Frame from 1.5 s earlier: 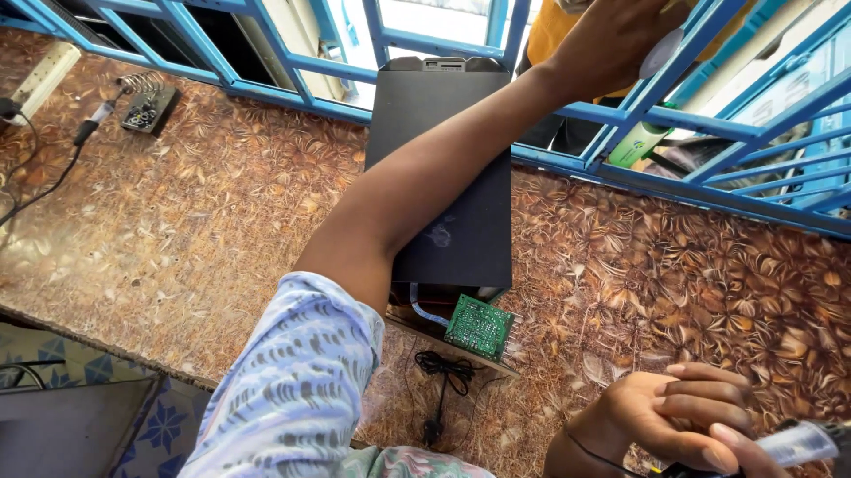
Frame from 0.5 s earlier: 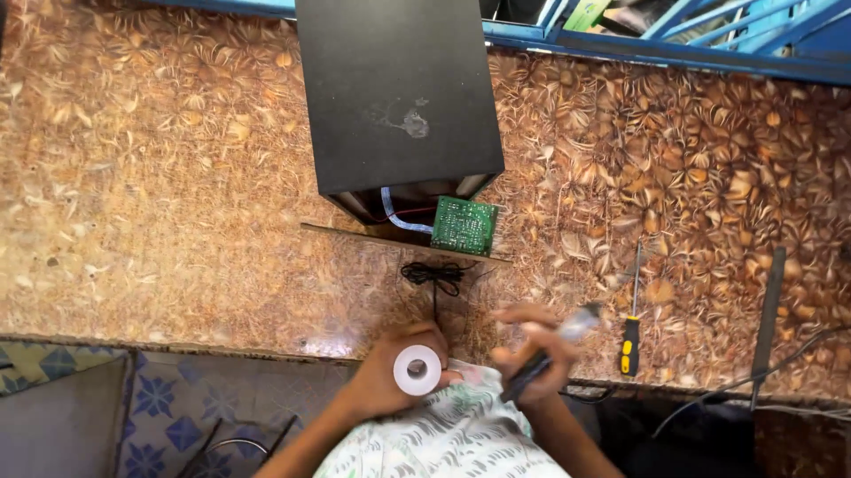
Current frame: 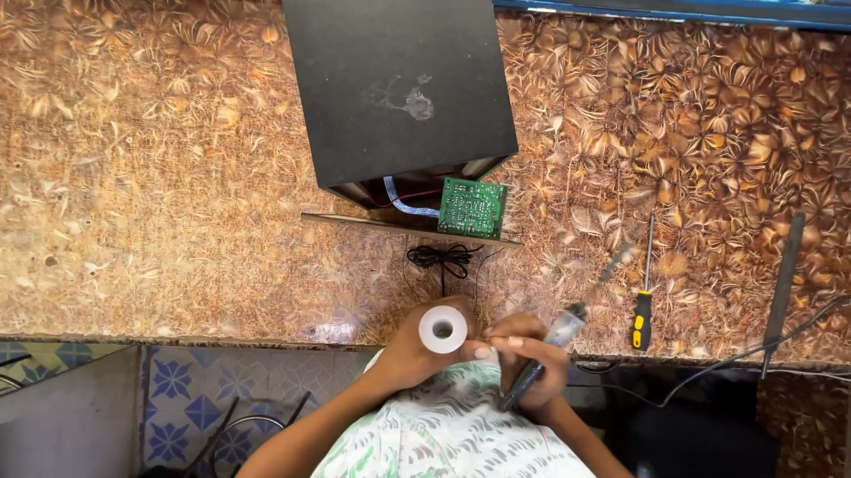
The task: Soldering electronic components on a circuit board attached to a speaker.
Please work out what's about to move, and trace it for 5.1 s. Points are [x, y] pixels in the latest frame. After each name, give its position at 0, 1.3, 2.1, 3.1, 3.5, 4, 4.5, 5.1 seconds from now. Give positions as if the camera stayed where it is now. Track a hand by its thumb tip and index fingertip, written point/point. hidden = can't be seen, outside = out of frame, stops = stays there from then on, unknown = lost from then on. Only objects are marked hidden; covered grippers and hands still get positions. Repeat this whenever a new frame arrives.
white solder wire spool: [443, 329] [422, 215] [433, 219] [435, 223] [437, 222] [402, 222] [406, 216] [422, 233]
soldering iron with black and grey handle: [560, 333] [622, 241] [579, 227] [570, 230] [571, 233] [686, 246] [607, 256] [580, 228]
left hand: [485, 353]/[465, 345] [453, 212]/[447, 198] [450, 198]/[439, 177] [441, 210]/[438, 197] [437, 213]/[436, 204] [445, 225]/[437, 212] [440, 213]/[435, 209] [451, 216]/[444, 215]
right hand: [492, 346]/[503, 338] [654, 243]/[626, 235] [597, 220]/[586, 221] [589, 224]/[579, 224] [586, 227]/[577, 228] [706, 244]/[681, 252] [637, 252]/[610, 249] [625, 227]/[585, 220]

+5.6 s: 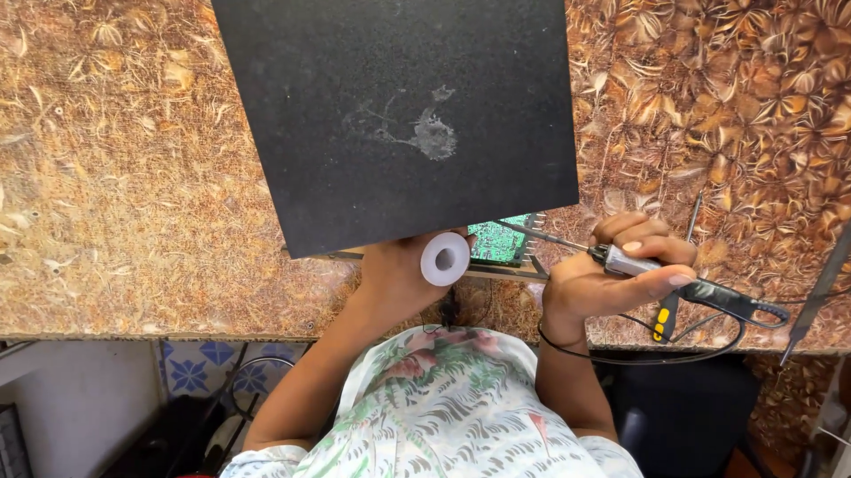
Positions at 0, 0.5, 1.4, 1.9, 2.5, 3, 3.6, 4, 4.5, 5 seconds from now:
soldering iron with black and grey handle: [629, 263] [621, 258] [619, 266] [615, 276] [602, 288] [604, 284] [614, 274] [614, 276] [618, 275] [610, 270]
right hand: [695, 282]/[641, 257] [687, 274]/[634, 255] [680, 284]/[630, 261] [675, 304]/[625, 273] [653, 323]/[615, 287] [656, 318]/[616, 282] [672, 298]/[627, 270] [674, 301]/[627, 271] [679, 302]/[630, 270] [669, 293]/[624, 265]

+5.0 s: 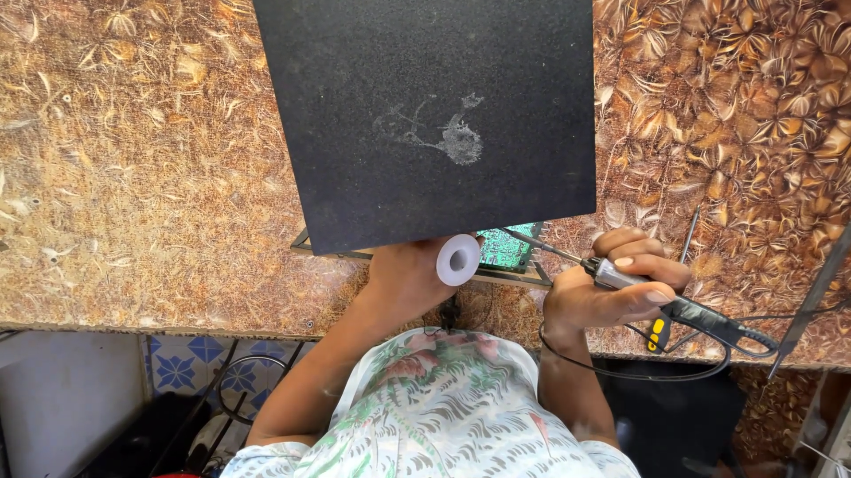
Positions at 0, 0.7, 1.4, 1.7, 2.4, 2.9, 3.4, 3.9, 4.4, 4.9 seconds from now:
soldering iron with black and grey handle: [617, 278] [612, 284] [612, 286] [611, 283] [633, 278] [619, 284] [606, 291] [605, 291] [656, 265] [697, 249]
left hand: [466, 248]/[460, 257] [458, 248]/[452, 263] [468, 249]/[455, 261] [467, 246]/[455, 261] [462, 261]/[469, 244] [458, 255]/[471, 245] [457, 248]/[447, 272] [456, 245]/[449, 269] [456, 267]/[463, 250] [475, 266]/[464, 260]
right hand: [675, 301]/[630, 273] [667, 313]/[626, 279] [664, 316]/[623, 284] [668, 314]/[626, 282] [683, 307]/[640, 271] [668, 309]/[631, 274] [663, 327]/[623, 285] [655, 335]/[619, 288] [721, 288]/[666, 260] [728, 263]/[694, 256]

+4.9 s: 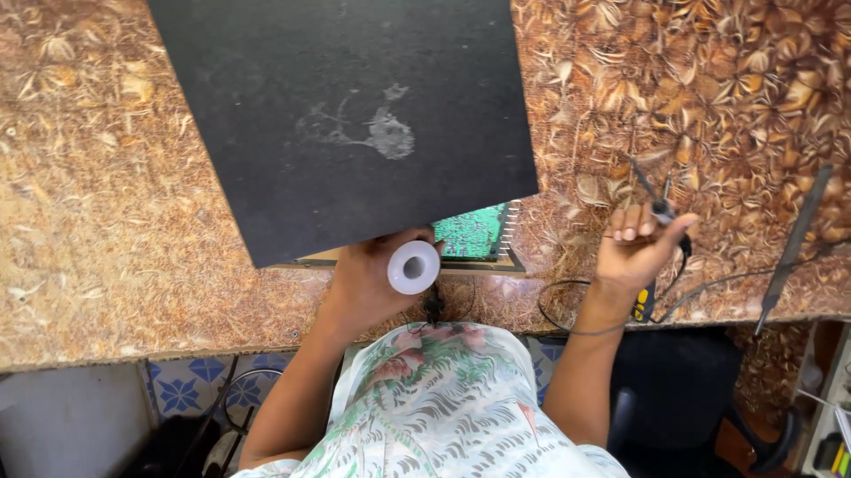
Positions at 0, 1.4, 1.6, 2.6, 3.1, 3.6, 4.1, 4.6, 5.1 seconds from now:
white solder wire spool: [414, 267] [415, 277] [416, 285] [431, 302] [429, 303] [428, 303] [427, 301] [427, 299] [423, 295]
soldering iron with black and grey handle: [666, 216] [597, 286] [585, 280] [544, 319] [548, 317] [546, 319] [545, 317] [542, 321] [646, 292]
left hand: [443, 258]/[431, 253] [445, 260]/[432, 259] [437, 263]/[417, 272] [446, 308]/[441, 301] [444, 318]/[423, 316] [444, 322]/[427, 324] [442, 317]/[450, 282] [440, 311]/[448, 279] [436, 304]/[449, 267]
right hand: [698, 226]/[664, 223] [628, 303]/[611, 278] [608, 288]/[603, 276] [560, 335]/[567, 322] [561, 342]/[568, 321] [557, 340]/[563, 322] [556, 341]/[563, 320] [556, 345]/[558, 321] [687, 307]/[662, 292]

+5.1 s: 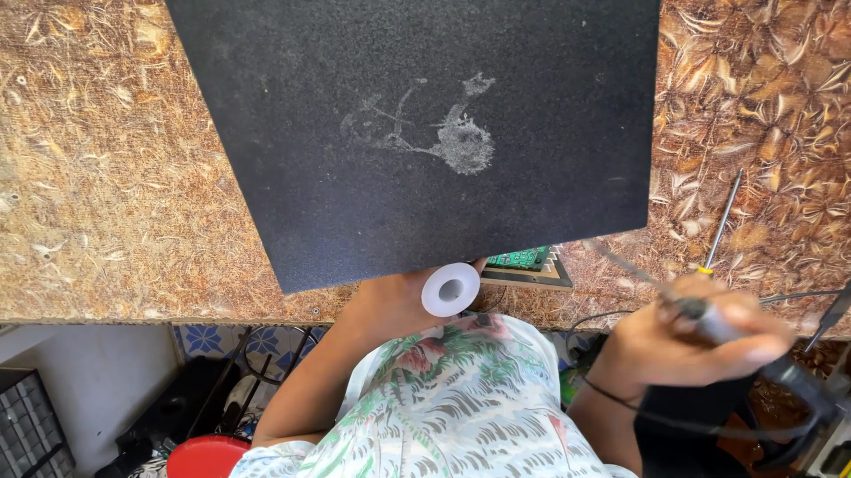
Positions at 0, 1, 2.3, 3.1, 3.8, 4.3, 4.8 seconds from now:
soldering iron with black and grey handle: [714, 325] [709, 238] [563, 348] [562, 353] [563, 354] [565, 359] [629, 284]
left hand: [463, 300]/[480, 262] [476, 266]/[469, 262] [461, 311]/[459, 276] [459, 316]/[456, 265] [458, 314]/[464, 264] [457, 307]/[464, 263] [472, 271]/[445, 283]
right hand: [767, 355]/[732, 326] [726, 235]/[718, 219] [559, 368]/[567, 352] [552, 370]/[557, 354] [555, 371]/[561, 354] [560, 377]/[568, 360] [643, 274]/[644, 274]

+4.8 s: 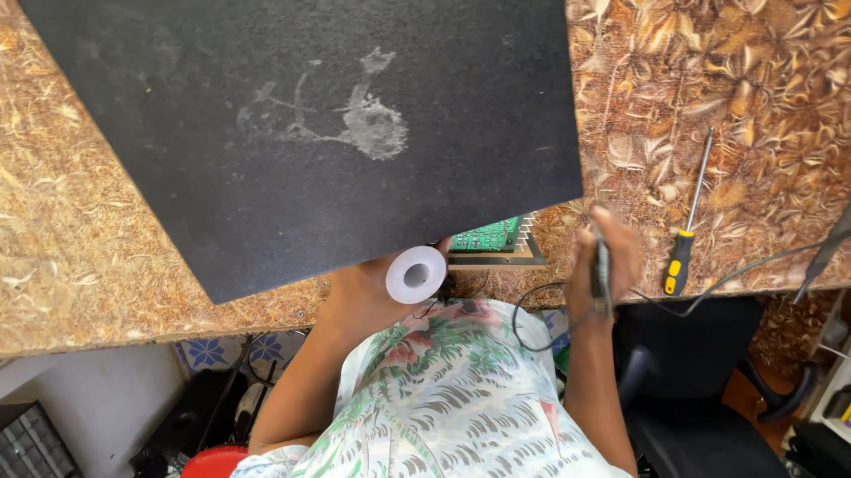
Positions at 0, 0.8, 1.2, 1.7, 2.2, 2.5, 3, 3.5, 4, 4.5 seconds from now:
white solder wire spool: [416, 275] [419, 281] [424, 281] [422, 281] [416, 277] [414, 272] [423, 268] [426, 265] stops
soldering iron with black and grey handle: [600, 262] [549, 343] [538, 337] [541, 344] [642, 350] [689, 278] [696, 318] [626, 276] [608, 281] [604, 288]
left hand: [442, 264]/[416, 280] [437, 280]/[430, 266] [438, 300]/[440, 254] [435, 290]/[440, 252] [444, 259]/[424, 268] [449, 259]/[420, 280] [449, 253]/[431, 256] [432, 269]/[448, 236] [431, 268]/[448, 235] [439, 264]/[452, 234]
right hand: [612, 250]/[613, 250] [554, 375]/[549, 354] [534, 364]/[528, 343] [539, 369]/[531, 348] [607, 365]/[609, 350] [693, 274]/[679, 258] [719, 346]/[704, 317] [669, 289]/[636, 271] [642, 295]/[618, 278] [638, 302]/[619, 286]

